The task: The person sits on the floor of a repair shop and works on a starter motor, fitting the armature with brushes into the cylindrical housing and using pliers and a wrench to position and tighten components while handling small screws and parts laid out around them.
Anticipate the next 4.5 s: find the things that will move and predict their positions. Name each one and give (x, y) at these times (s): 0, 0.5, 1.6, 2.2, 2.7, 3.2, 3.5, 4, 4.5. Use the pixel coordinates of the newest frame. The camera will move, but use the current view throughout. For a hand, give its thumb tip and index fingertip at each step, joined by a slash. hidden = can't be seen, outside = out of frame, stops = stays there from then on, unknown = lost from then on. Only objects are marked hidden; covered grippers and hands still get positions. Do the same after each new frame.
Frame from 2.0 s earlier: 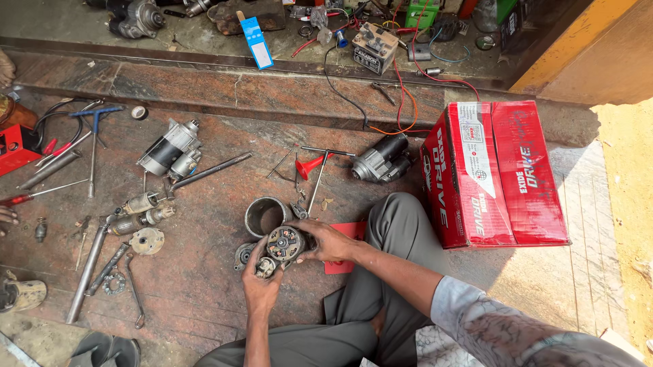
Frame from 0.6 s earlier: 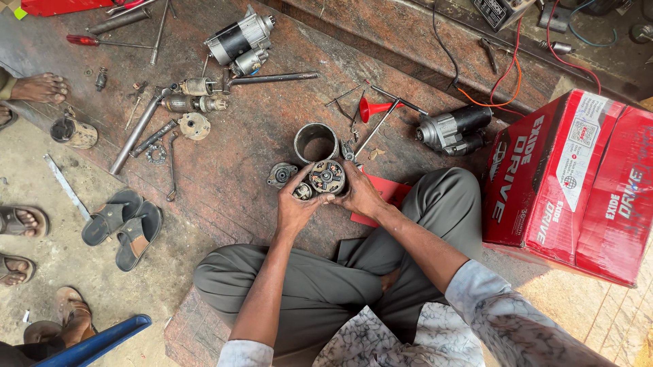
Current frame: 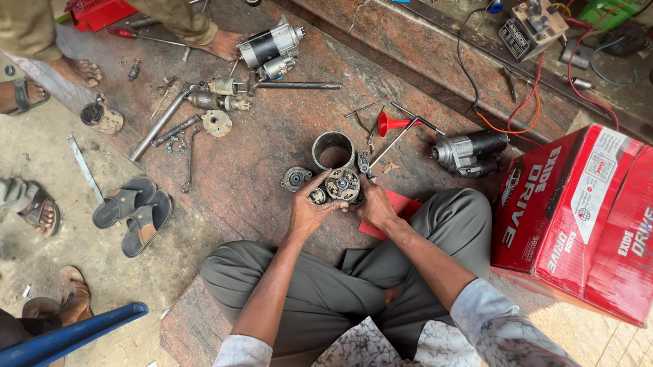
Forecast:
right hand: (345, 210)/(355, 181) (340, 213)/(349, 179) (352, 196)/(336, 181) (344, 194)/(336, 174) (333, 193)/(334, 176) (338, 197)/(338, 179) (376, 163)/(389, 156) (384, 165)/(386, 155) (388, 165)/(392, 170)

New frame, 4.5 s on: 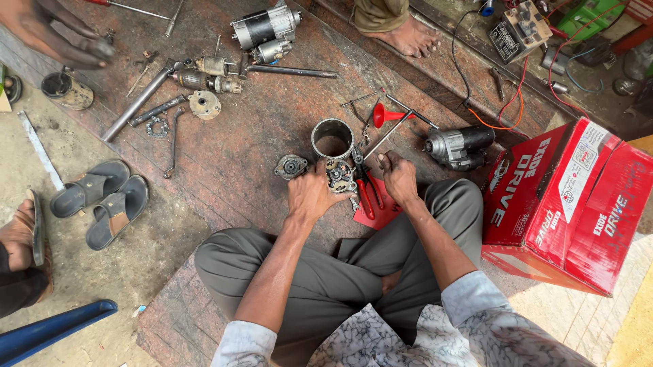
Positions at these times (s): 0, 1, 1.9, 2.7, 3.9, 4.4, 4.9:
black starter housing with brush plate: (339, 175) (354, 174) (334, 172) (344, 172) (344, 170) (342, 168) (356, 113)
small metal sleeve ring: hidden hidden (367, 177) (342, 168) (344, 167) (343, 165) (373, 97)
left hand: (353, 196)/(321, 159) (362, 197)/(333, 161) (344, 198)/(318, 154) (357, 196)/(330, 158) (361, 184)/(333, 152) (346, 198)/(322, 151) (321, 191)/(310, 167)
right hand: (382, 157)/(385, 162) (357, 238)/(347, 238) (366, 189)/(368, 178) (352, 174)/(337, 161) (354, 174)/(341, 163) (340, 194)/(348, 153) (345, 142)/(371, 95)

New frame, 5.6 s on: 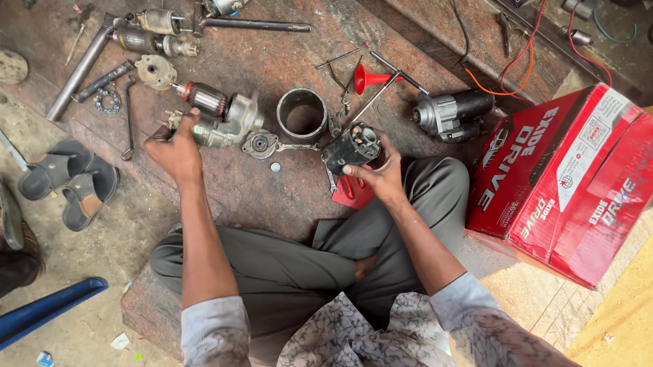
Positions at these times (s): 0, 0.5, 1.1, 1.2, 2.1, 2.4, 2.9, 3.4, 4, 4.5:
black starter housing with brush plate: (352, 149) (328, 177) (295, 168) (294, 167) (290, 156) (296, 158) (318, 150) (320, 152) (311, 151) (307, 153)
starter drive end with armature and solenoid: (220, 116) (244, 88) (239, 96) stops
hollow dark metal cylinder: (302, 114) (302, 114) (302, 114) (302, 114) (302, 114) (301, 103) (313, 62) stops
small metal sleeve ring: (367, 136) (326, 177) (293, 169) (292, 167) (290, 155) hidden hidden hidden hidden (309, 151)
left hand: (194, 111)/(189, 118) (229, 98)/(233, 108) (265, 182)/(273, 159) (266, 181)/(272, 158) (288, 178)/(283, 148) (298, 180)/(294, 154) (321, 177)/(315, 151) (316, 172)/(316, 150) (318, 174)/(308, 149) (315, 171)/(290, 131)
right hand: (345, 169)/(362, 133) (327, 200)/(324, 155) (304, 189)/(295, 149) (306, 184)/(300, 144) (318, 155)/(316, 115) (301, 124)/(324, 73) (276, 115)/(256, 62) (290, 107)/(283, 67) (327, 162)/(320, 147) (311, 162)/(313, 154)

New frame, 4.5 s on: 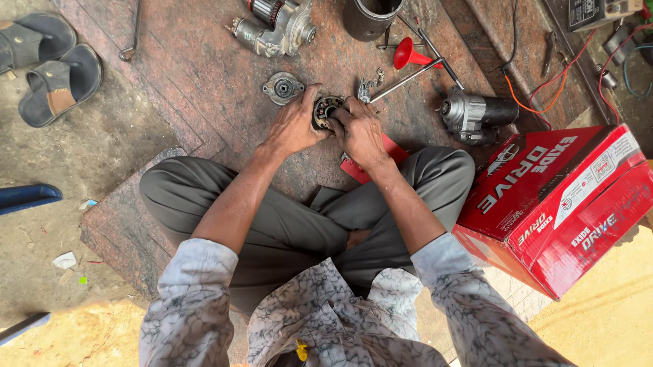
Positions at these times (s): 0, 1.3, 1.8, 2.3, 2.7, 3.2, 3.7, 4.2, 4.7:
red-handled pliers: (364, 102) (364, 102) (364, 102) (361, 118) (361, 119) (360, 118) (368, 113) (363, 115) (353, 117)
left hand: (328, 135)/(318, 85) (327, 141)/(327, 113) (333, 144)/(325, 117) (332, 142)/(325, 117) (331, 142)/(324, 116) (333, 139)/(323, 112) (333, 136)/(323, 112) (330, 127)/(327, 117) (334, 127)/(329, 121)
right hand: (330, 124)/(335, 116) (360, 121)/(360, 115) (359, 122)/(360, 115) (351, 146)/(371, 116) (349, 146)/(371, 114) (347, 147)/(370, 114) (358, 127)/(376, 113) (353, 129)/(369, 119) (345, 118)/(344, 102)

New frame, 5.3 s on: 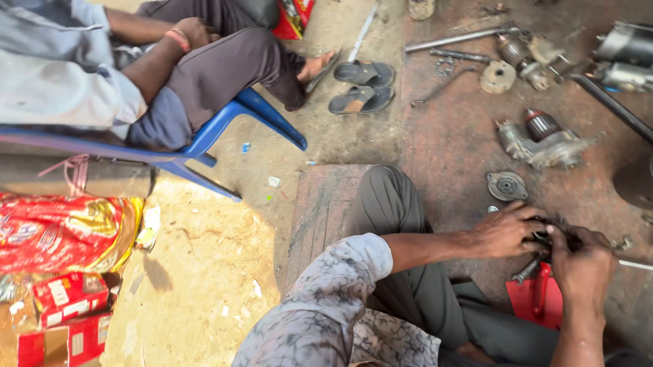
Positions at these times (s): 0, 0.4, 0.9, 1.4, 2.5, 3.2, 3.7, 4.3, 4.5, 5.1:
small metal sleeve ring: hidden (540, 229) (573, 233) hidden hidden hidden (587, 268) stops
left hand: (555, 254)/(565, 223) (545, 249)/(567, 199) (531, 252)/(542, 214) (515, 247)/(529, 227) (506, 249)/(519, 228) (506, 231)/(519, 224) (501, 240)/(527, 225) (511, 238)/(526, 236) (512, 225)/(528, 221) (504, 214)/(513, 201)
right hand: (555, 231)/(564, 231) (544, 226)/(550, 217) (583, 238)/(585, 228) (581, 250)/(586, 240) (542, 246)/(549, 233) (557, 261)/(559, 255) (546, 259)/(545, 252) (547, 257)/(542, 253) (540, 256)/(535, 253) (514, 252)/(534, 233)

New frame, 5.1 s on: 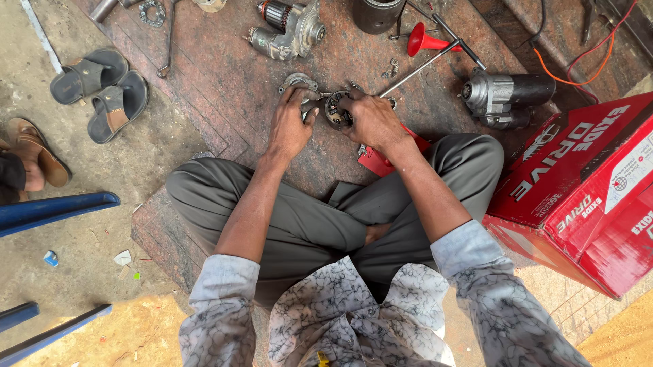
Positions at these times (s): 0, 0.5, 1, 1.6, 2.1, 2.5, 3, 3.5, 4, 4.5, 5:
small dark carbon brush: hidden hidden hidden hidden (364, 99) (388, 73) (374, 72) (356, 70) stops
left hand: (316, 112)/(313, 96) (339, 114)/(337, 105) (350, 115)/(342, 106) (343, 129)/(345, 113) (344, 132)/(340, 116) (320, 121)/(323, 97) (328, 126)/(328, 107) (318, 121)/(327, 107) (315, 119)/(325, 106) (337, 117)/(329, 108) (337, 121)/(333, 105)
right hand: (346, 134)/(345, 108) (379, 91)/(370, 85) (356, 108)/(356, 97) (349, 110)/(350, 102) (349, 97)/(346, 94) (377, 73)/(374, 67) (351, 113)/(349, 102) (329, 124)/(340, 116) (341, 112)/(352, 112) (377, 82)/(384, 67) (348, 117)/(340, 93)

